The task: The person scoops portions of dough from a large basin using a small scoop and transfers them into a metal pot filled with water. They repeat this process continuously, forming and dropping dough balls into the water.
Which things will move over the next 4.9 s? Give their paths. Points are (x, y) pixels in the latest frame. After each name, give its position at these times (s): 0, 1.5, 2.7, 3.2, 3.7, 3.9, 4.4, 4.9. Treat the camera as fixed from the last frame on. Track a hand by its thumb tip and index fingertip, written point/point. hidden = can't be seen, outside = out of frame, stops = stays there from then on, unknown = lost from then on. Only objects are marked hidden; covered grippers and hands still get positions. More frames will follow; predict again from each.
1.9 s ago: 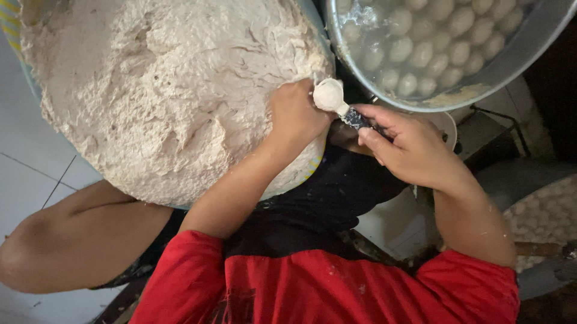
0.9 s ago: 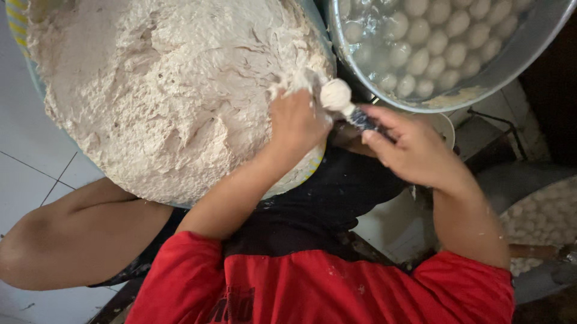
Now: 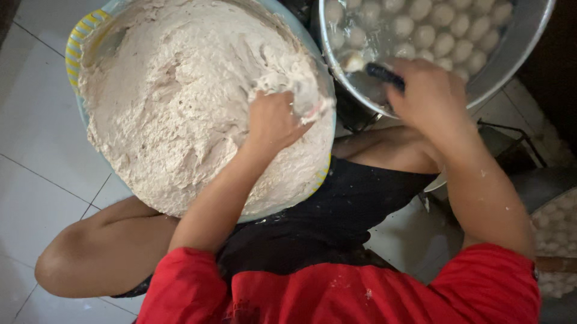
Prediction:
small white scoop with black handle: (371, 69) (343, 101) (351, 105) (360, 97) (368, 91) (385, 64) (337, 123) (380, 35)
left hand: (317, 112)/(293, 108) (328, 107)/(321, 99) (328, 108)/(308, 111) (329, 106)/(317, 103) (335, 113)/(311, 119) (332, 112)/(311, 119) (326, 118)/(315, 111) (150, 49)/(132, 38)
right hand: (390, 81)/(393, 56) (359, 121)/(355, 90) (370, 130)/(363, 99) (377, 117)/(375, 88) (385, 117)/(377, 87) (396, 81)/(396, 54) (358, 146)/(349, 123) (390, 59)/(394, 27)

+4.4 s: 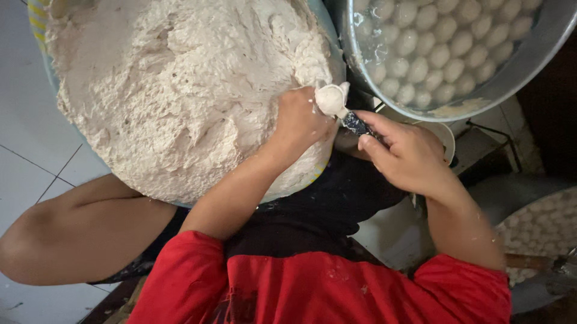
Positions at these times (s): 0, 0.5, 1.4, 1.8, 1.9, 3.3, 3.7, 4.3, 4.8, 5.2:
small white scoop with black handle: (348, 117) (405, 26) (395, 71) (351, 103) (357, 101) (400, 71) (353, 108) (409, 30) (353, 104) (398, 63)
left hand: (335, 109)/(325, 101) (140, 7)/outside (330, 83)/(316, 85) (335, 97)/(323, 85) (335, 96)/(318, 84) (339, 84)/(324, 81) (335, 95)/(325, 86) (332, 93)/(314, 92) (336, 100)/(327, 91) (343, 92)/(313, 96)
right hand: (368, 144)/(360, 118) (413, 54)/(422, 18) (406, 100)/(405, 79) (371, 127)/(365, 100) (377, 122)/(364, 99) (407, 100)/(407, 70) (370, 129)/(360, 103) (413, 57)/(423, 27) (370, 124)/(367, 97) (408, 88)/(409, 53)

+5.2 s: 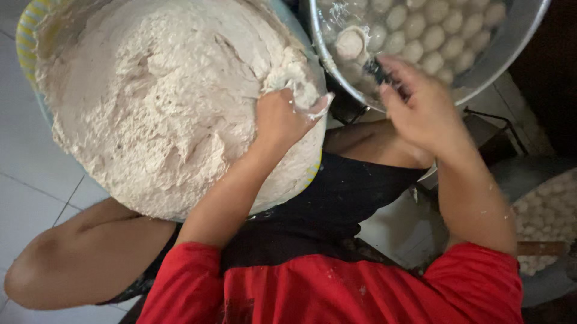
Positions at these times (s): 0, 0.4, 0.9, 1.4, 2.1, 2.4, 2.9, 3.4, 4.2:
small white scoop with black handle: (371, 66) (343, 97) (364, 73) (334, 110) (383, 34) (415, 19) (390, 66) (332, 114) (334, 109)
left hand: (325, 98)/(296, 104) (322, 102)/(310, 92) (326, 105)/(297, 108) (321, 108)/(313, 95) (327, 157)/(296, 142) (306, 99)/(304, 81) (314, 99)/(308, 93) (317, 106)/(306, 98) (322, 107)/(318, 98)
right hand: (384, 88)/(380, 55) (365, 120)/(360, 90) (379, 101)/(374, 70) (353, 131)/(348, 105) (393, 62)/(402, 30) (411, 52)/(425, 24) (395, 89)/(396, 74) (351, 134)/(343, 112) (348, 129)/(344, 99)

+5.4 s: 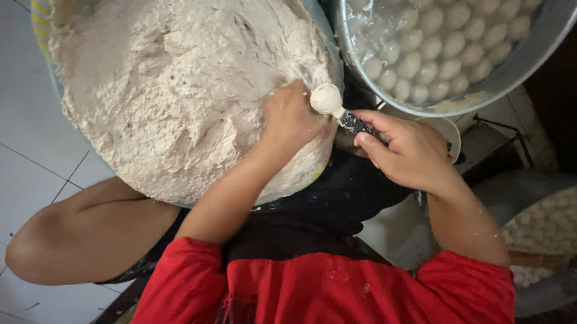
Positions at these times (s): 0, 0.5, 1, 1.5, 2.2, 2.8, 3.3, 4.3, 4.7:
small white scoop with black handle: (345, 118) (407, 25) (417, 54) (372, 88) (397, 73) (353, 99) (402, 59) (404, 56) (418, 23)
left hand: (328, 108)/(307, 95) (287, 103)/(253, 114) (325, 60)/(285, 65) (335, 87)/(326, 85) (340, 89)/(309, 92) (337, 97)/(327, 86) (340, 90)/(310, 97) (321, 108)/(300, 96) (343, 94)/(324, 97)
right hand: (364, 141)/(355, 119) (421, 55)/(427, 21) (429, 81)/(440, 52) (387, 114)/(389, 91) (402, 98)/(407, 63) (368, 123)/(368, 92) (410, 87)/(413, 49) (413, 89)/(410, 58) (428, 55)/(444, 27)

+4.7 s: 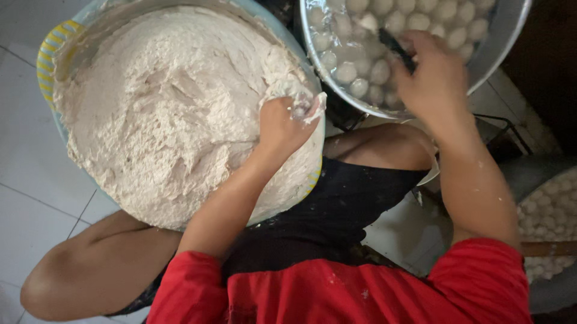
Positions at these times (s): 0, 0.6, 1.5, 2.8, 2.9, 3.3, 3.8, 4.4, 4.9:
small white scoop with black handle: (381, 35) (331, 115) (333, 116) (331, 132) (342, 113) (394, 50) (383, 75) (333, 115) (360, 95)
left hand: (322, 107)/(306, 111) (321, 109)/(314, 105) (321, 114)/(311, 105) (318, 123)/(301, 117) (316, 130)/(296, 131) (310, 122)/(282, 128) (312, 111)/(301, 107) (316, 120)/(309, 109) (319, 111)/(293, 114)
right hand: (395, 62)/(406, 36) (349, 135)/(344, 110) (351, 139)/(344, 110) (349, 148)/(334, 130) (364, 133)/(353, 113) (403, 76)/(407, 47) (396, 94)/(400, 69) (347, 137)/(346, 108) (373, 119)/(364, 91)

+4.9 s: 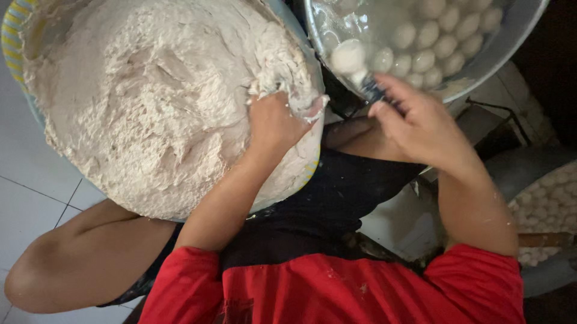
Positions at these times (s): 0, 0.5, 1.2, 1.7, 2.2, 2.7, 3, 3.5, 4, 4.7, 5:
small white scoop with black handle: (366, 83) (339, 101) (398, 53) (332, 119) (385, 50) (412, 19) (429, 36) (347, 99) (370, 84) (335, 112) (373, 82)
left hand: (320, 99)/(292, 102) (322, 102)/(309, 89) (319, 103)/(301, 106) (322, 109)/(318, 98) (246, 92)/(207, 99) (313, 98)/(277, 93) (311, 88)/(285, 95) (322, 102)/(311, 93) (316, 94)/(284, 100) (320, 104)/(315, 96) (325, 100)/(292, 105)
right hand: (379, 110)/(370, 79) (358, 125)/(354, 96) (412, 82)/(417, 48) (347, 138)/(341, 110) (395, 81)/(394, 53) (422, 54)/(432, 28) (430, 69)/(442, 46) (361, 123)/(359, 93) (378, 109)/(379, 77) (349, 132)/(344, 106) (383, 108)/(380, 77)

